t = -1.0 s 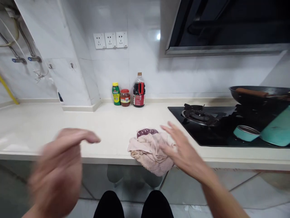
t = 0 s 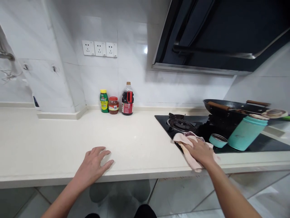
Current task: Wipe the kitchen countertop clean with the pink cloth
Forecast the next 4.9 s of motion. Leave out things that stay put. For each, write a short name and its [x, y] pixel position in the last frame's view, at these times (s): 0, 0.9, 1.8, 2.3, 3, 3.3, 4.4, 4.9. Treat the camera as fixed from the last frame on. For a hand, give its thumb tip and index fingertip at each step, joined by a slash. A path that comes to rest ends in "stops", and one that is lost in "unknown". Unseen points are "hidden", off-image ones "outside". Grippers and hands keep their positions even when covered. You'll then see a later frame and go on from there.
pink cloth with purple patch: [194, 150] [216, 170] [151, 155] [150, 151] [153, 166] [182, 166] [126, 126] [93, 143]
left hand: [111, 161]/[110, 154] [111, 160]/[109, 154] [110, 162]/[109, 154] [108, 157]/[108, 148] [106, 157]/[107, 151] [109, 161]/[108, 153] [111, 165]/[109, 155] [108, 164]/[108, 157]
right hand: [188, 143]/[189, 137] [219, 166]/[215, 157] [154, 149]/[153, 140] [135, 151]/[140, 140] [152, 174]/[149, 160] [181, 172]/[179, 162] [117, 124]/[122, 120] [92, 149]/[86, 140]

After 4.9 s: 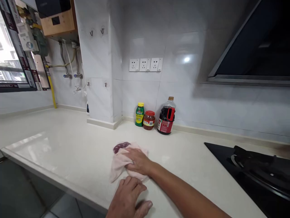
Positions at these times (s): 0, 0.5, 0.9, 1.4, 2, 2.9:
pink cloth with purple patch: [128, 160] [213, 175] [163, 196] outside outside outside
left hand: [147, 203]/[147, 192] [145, 197]/[144, 184] [142, 190]/[143, 174] [142, 188]/[144, 181] [144, 191]/[147, 182] [142, 189]/[142, 178]
right hand: [127, 168]/[122, 155] [201, 172]/[202, 163] [151, 202]/[149, 176] outside/[205, 215] outside outside

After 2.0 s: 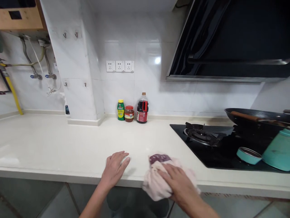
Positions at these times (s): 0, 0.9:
pink cloth with purple patch: [165, 176] [187, 173]
right hand: [169, 189]/[156, 171] [192, 192]/[183, 166]

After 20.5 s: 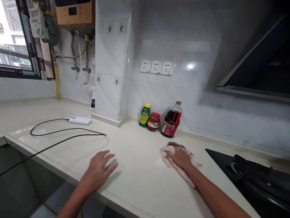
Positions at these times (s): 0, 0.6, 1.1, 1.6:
pink cloth with purple patch: [179, 160] [151, 166] [231, 208] [172, 179]
left hand: [114, 164]/[115, 157] [112, 159]/[112, 154] [116, 170]/[117, 162] [117, 164]/[115, 160]
right hand: [166, 151]/[168, 148] [147, 168]/[142, 158] [224, 204]/[223, 187] [159, 175]/[161, 161]

